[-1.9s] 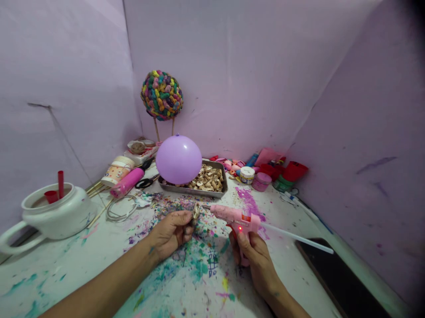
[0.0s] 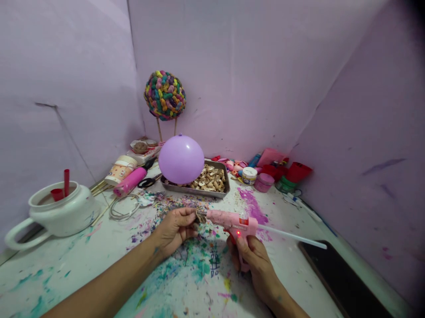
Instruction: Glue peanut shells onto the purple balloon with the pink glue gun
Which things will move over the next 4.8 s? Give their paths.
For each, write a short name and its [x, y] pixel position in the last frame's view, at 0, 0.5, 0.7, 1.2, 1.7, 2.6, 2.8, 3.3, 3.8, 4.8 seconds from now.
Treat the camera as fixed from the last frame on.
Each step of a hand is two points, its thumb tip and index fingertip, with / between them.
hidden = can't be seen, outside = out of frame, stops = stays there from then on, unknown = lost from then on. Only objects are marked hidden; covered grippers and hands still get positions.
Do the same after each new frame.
pink glue gun: [236, 224] [238, 223] [238, 223] [235, 225] [236, 225] [237, 223] [237, 224] [236, 223] [249, 203] [245, 188]
peanut shell half: [201, 216] [200, 215] [194, 211] [195, 210] [194, 208] [193, 209] [193, 211] [194, 213] [194, 211] [149, 135]
left hand: [200, 217]/[197, 215] [199, 216]/[196, 216] [194, 210]/[191, 209] [195, 210]/[192, 208] [193, 207]/[192, 207] [193, 207]/[191, 207] [193, 208]/[191, 207] [194, 209]/[192, 210] [193, 209]/[191, 210] [148, 138]/[147, 135]
right hand: [237, 234]/[233, 251] [239, 234]/[231, 249] [239, 233]/[233, 250] [236, 237]/[235, 257] [236, 236]/[237, 256] [236, 235]/[238, 257] [237, 235]/[238, 257] [236, 235]/[239, 257] [251, 202]/[241, 211] [206, 157]/[199, 167]

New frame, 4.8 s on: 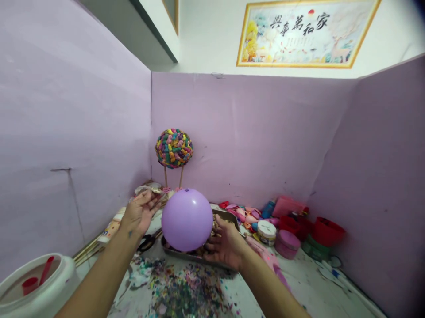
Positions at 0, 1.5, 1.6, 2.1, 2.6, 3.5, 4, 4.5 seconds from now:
peanut shell half: [157, 190] [189, 300] [189, 308] outside hidden [188, 302] [192, 312] outside
left hand: [155, 192]/[154, 191] [186, 291]/[187, 282] [185, 304]/[187, 289] outside unknown
right hand: [216, 214]/[209, 227] outside/[246, 283] outside/[249, 288] outside/[243, 295] outside/[240, 286] outside unknown

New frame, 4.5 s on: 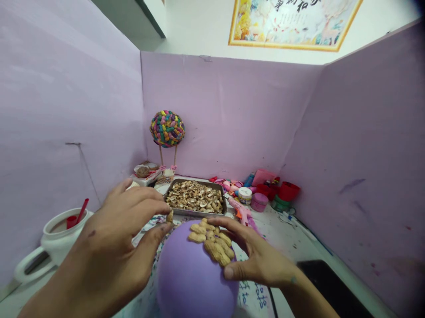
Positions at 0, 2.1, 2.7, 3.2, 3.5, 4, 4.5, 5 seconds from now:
purple balloon: [198, 272] [205, 278] stops
peanut shell half: [170, 216] hidden hidden [210, 241] [206, 240] [209, 244] [208, 250] [209, 247]
left hand: [170, 229]/[175, 214] [191, 243]/[202, 247] [198, 245]/[210, 252] [191, 254]/[216, 252] [192, 230]/[209, 230] [199, 237]/[212, 243] [198, 244]/[211, 252] [196, 245]/[210, 246]
right hand: [226, 281]/[210, 222] [239, 299]/[217, 225] [238, 303]/[215, 227] [241, 298]/[217, 226] [241, 296]/[219, 225] [239, 299]/[216, 226] [239, 300]/[216, 226] [243, 299]/[219, 228]

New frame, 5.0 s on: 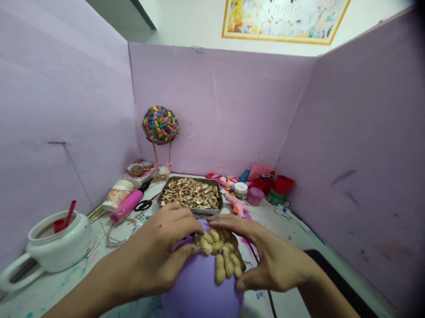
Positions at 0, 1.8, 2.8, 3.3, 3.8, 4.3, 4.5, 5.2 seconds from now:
purple balloon: [203, 276] [200, 253] [155, 215] [148, 226] [142, 234] stops
peanut shell half: [204, 246] [195, 253] hidden hidden hidden hidden hidden hidden
left hand: [191, 244]/[205, 244] [195, 253]/[203, 218] unknown
right hand: [240, 295]/[215, 225] [236, 282]/[207, 231] [177, 206]/[172, 197] [185, 195]/[179, 194] [216, 190]/[207, 194] [201, 201]/[185, 200] [196, 191]/[182, 187] [198, 203]/[200, 205]

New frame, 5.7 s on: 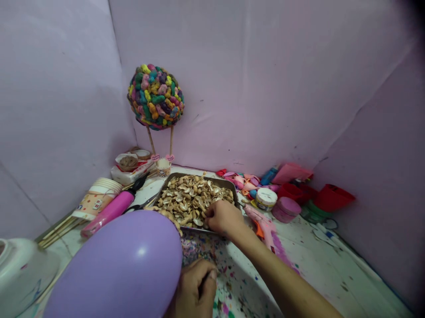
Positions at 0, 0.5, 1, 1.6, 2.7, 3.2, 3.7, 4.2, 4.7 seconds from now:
peanut shell half: [207, 220] [224, 237] [221, 244] [216, 249] [226, 275] stops
left hand: [212, 271]/[214, 289] [212, 267]/[217, 263] [221, 265]/[221, 278] [221, 268]/[221, 279] unknown
right hand: [210, 222]/[209, 221] [229, 244]/[230, 247] [230, 274]/[219, 270] [227, 246]/[217, 242] [193, 187]/[189, 179] [213, 219]/[198, 207] [210, 207]/[202, 205] [198, 210]/[191, 210] [228, 209]/[226, 208]

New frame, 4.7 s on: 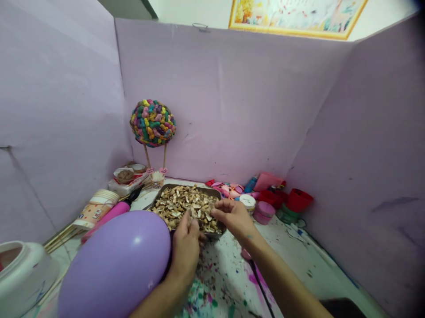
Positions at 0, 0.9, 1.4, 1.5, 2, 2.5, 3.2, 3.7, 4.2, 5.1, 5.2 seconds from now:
pink glue gun: [246, 254] [246, 254] [246, 254] [246, 254] [246, 254] [246, 254] [246, 254] [246, 254] [246, 254] [245, 230] [248, 229]
peanut shell half: [214, 208] [216, 284] [220, 284] [220, 285] [219, 291] [217, 283] [199, 256] [196, 258] [196, 258] [202, 261] [204, 261]
left hand: [198, 220]/[193, 213] [220, 275]/[216, 291] [223, 286]/[214, 303] [224, 287]/[214, 302] [223, 291]/[214, 295] [220, 283]/[216, 292] [202, 256]/[195, 262] [198, 255]/[194, 263] [198, 255]/[196, 258] [203, 259]/[201, 263] [203, 258]/[202, 263]
right hand: [210, 211]/[209, 211] [221, 275]/[215, 269] [228, 286]/[217, 283] [229, 285]/[219, 282] [228, 285]/[219, 284] [222, 281]/[218, 279] [233, 268]/[228, 268] [224, 265]/[218, 270] [207, 212]/[205, 203] [242, 234]/[246, 239] [243, 231]/[244, 232]

